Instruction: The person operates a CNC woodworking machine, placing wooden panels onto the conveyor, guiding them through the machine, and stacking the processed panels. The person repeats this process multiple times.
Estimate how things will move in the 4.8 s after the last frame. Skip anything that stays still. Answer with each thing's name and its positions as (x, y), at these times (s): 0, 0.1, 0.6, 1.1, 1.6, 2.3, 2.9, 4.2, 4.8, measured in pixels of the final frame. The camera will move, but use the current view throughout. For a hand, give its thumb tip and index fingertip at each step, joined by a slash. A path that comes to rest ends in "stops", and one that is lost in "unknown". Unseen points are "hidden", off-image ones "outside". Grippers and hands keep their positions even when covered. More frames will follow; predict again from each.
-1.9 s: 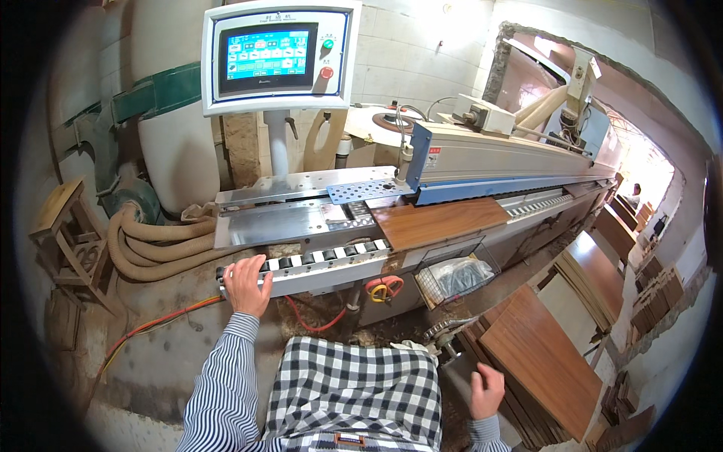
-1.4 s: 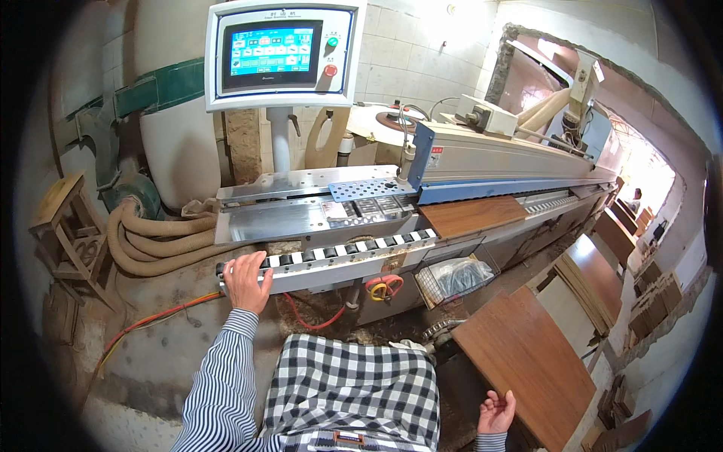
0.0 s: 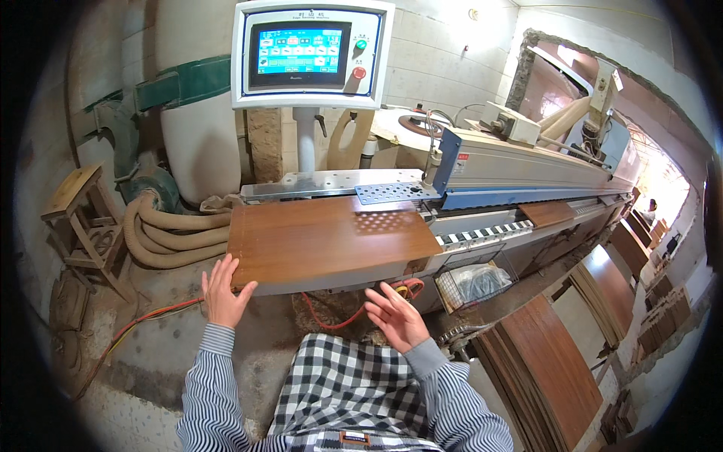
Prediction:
brown wooden panel: (333, 238) (332, 233) (357, 235) (379, 236) (384, 234) (578, 212) stops
brown wooden panel: (552, 364) (552, 364) (552, 364) (552, 364) (552, 364) (554, 365) (550, 367) (398, 295) (330, 240)
left hand: (253, 286)/(234, 262) (254, 279)/(236, 255) (243, 277)/(229, 256) (238, 276)/(228, 258) (255, 274)/(242, 257) (296, 271)/(288, 251) (293, 269)/(285, 252) (327, 356)/(313, 320) (264, 282)/(246, 260)
right hand: (394, 297)/(381, 285) (407, 323)/(396, 313) (417, 386)/(415, 382) (417, 387)/(415, 382) (417, 386)/(414, 381) (502, 330)/(502, 319) (542, 391)/(528, 395) (429, 342)/(428, 334) (408, 337)/(397, 326)

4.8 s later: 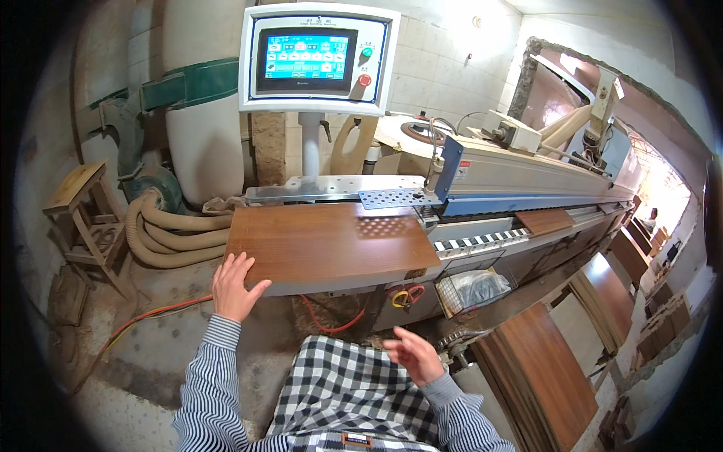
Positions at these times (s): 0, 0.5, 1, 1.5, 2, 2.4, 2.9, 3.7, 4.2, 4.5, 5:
brown wooden panel: (332, 243) (348, 234) (359, 235) (372, 234) (399, 233) (544, 220) stops
brown wooden panel: (548, 368) (548, 368) (548, 368) (548, 368) (548, 368) (551, 370) (550, 369) (525, 378) (504, 357) (419, 304) (335, 251)
left hand: (266, 284)/(249, 261) (263, 275)/(247, 254) (239, 278)/(229, 259) (239, 277)/(229, 257) (288, 272)/(272, 251) (300, 273)/(293, 254) (298, 274)/(292, 255) unknown
right hand: (406, 340)/(396, 329) (406, 398)/(407, 392) (407, 399)/(406, 391) (406, 398)/(406, 391) (414, 394)/(412, 388) (493, 343)/(497, 325) (490, 367)/(490, 356) (524, 403)/(509, 401) (519, 405)/(518, 399) (448, 352)/(445, 346) (393, 304)/(380, 292)

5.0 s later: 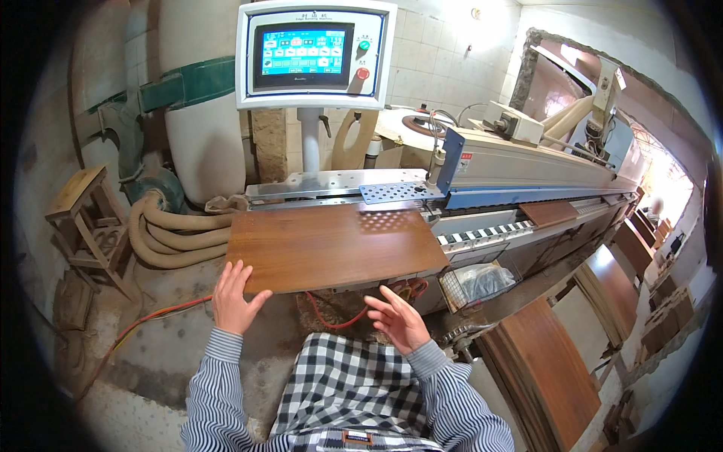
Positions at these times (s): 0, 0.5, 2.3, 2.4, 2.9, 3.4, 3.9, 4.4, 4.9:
brown wooden panel: (336, 247) (336, 232) (419, 230) stops
brown wooden panel: (550, 366) (550, 366) (555, 364) (556, 365) (555, 369) (546, 371) (529, 371) (414, 295) (339, 249)
left hand: (266, 294)/(247, 271) (268, 273)/(249, 252) (356, 373)/(360, 355) (348, 395)/(347, 381) (349, 388)/(347, 380) (350, 388)/(349, 379) (349, 387)/(351, 375) (330, 355)/(315, 321) (266, 295)/(248, 273)
right hand: (396, 300)/(383, 287) (414, 393)/(412, 386) (494, 340)/(500, 321) (500, 337)/(502, 319) (494, 362)/(497, 354) (533, 390)/(523, 394) (535, 414)/(531, 411) (442, 341)/(439, 337) (402, 310)/(390, 300)

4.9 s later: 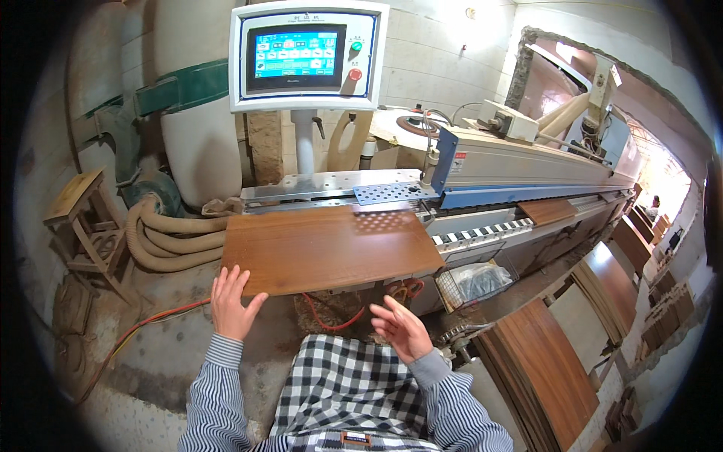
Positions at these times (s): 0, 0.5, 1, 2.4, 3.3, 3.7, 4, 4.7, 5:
brown wooden panel: (330, 250) (343, 231) (363, 229) (558, 209) stops
brown wooden panel: (548, 366) (548, 366) (548, 366) (551, 368) (550, 370) (532, 375) (531, 375) (381, 291) (334, 256)
left hand: (263, 297)/(245, 274) (263, 275)/(246, 254) (241, 278)/(228, 258) (295, 273)/(285, 252) unknown
right hand: (400, 311)/(387, 301) (420, 396)/(419, 388) (421, 394)/(419, 387) (497, 340)/(499, 323) (533, 378)/(517, 384) (526, 402)/(513, 402) (540, 411)/(534, 411) (409, 331)/(407, 325) (381, 303)/(369, 293)

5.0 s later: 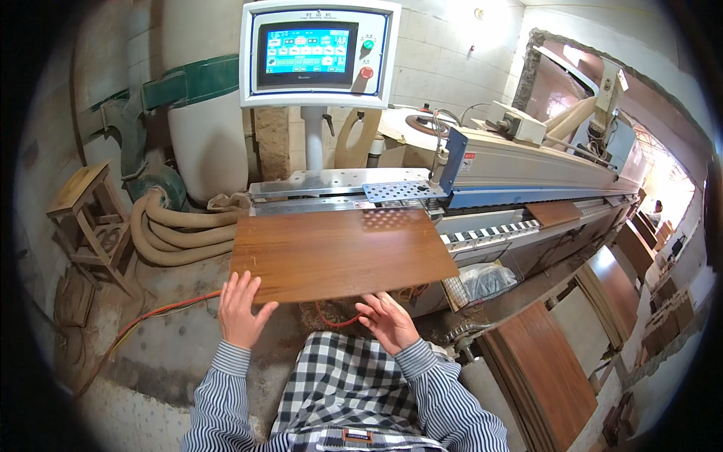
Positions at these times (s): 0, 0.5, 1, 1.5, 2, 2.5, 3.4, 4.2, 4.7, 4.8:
brown wooden panel: (341, 253) (348, 227) (373, 228) (384, 227) (401, 229) (544, 214) stops
brown wooden panel: (546, 368) (546, 368) (546, 368) (546, 368) (546, 368) (549, 367) (540, 373) (479, 331) (354, 268) (341, 256)
left hand: (274, 305)/(255, 281) (272, 270)/(254, 250) (245, 273)/(234, 254) (247, 273)/(236, 253) (299, 267)/(287, 245) (303, 272)/(294, 247) (302, 270)/(293, 248) (344, 334)/(335, 296) (279, 322)/(262, 296) (270, 309)/(252, 284)
right hand: (387, 300)/(375, 290) (424, 381)/(421, 375) (412, 389)/(412, 382) (412, 389)/(411, 382) (425, 381)/(425, 375) (496, 339)/(497, 325) (525, 394)/(516, 397) (503, 384)/(505, 373) (385, 301)/(378, 299) (385, 295)/(373, 290)

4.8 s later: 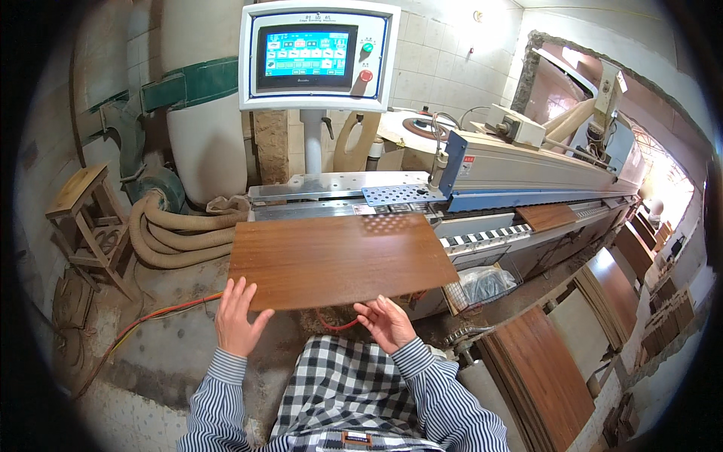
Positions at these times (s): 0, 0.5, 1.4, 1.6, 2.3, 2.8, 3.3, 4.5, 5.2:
brown wooden panel: (340, 260) (338, 234) (352, 234) (361, 233) (550, 216) stops
brown wooden panel: (542, 375) (542, 375) (542, 375) (542, 375) (548, 372) (547, 370) (543, 374) (446, 312) (337, 241)
left hand: (269, 313)/(251, 288) (264, 276)/(247, 255) (244, 278)/(231, 258) (255, 275)/(240, 255) (300, 273)/(292, 252) (299, 272)/(291, 253) unknown
right hand: (384, 299)/(372, 294) (420, 384)/(418, 377) (414, 392)/(413, 386) (414, 393)/(413, 386) (488, 347)/(492, 332) (484, 368)/(486, 357) (529, 391)/(519, 395) (475, 364)/(474, 358) (414, 335)/(405, 324)

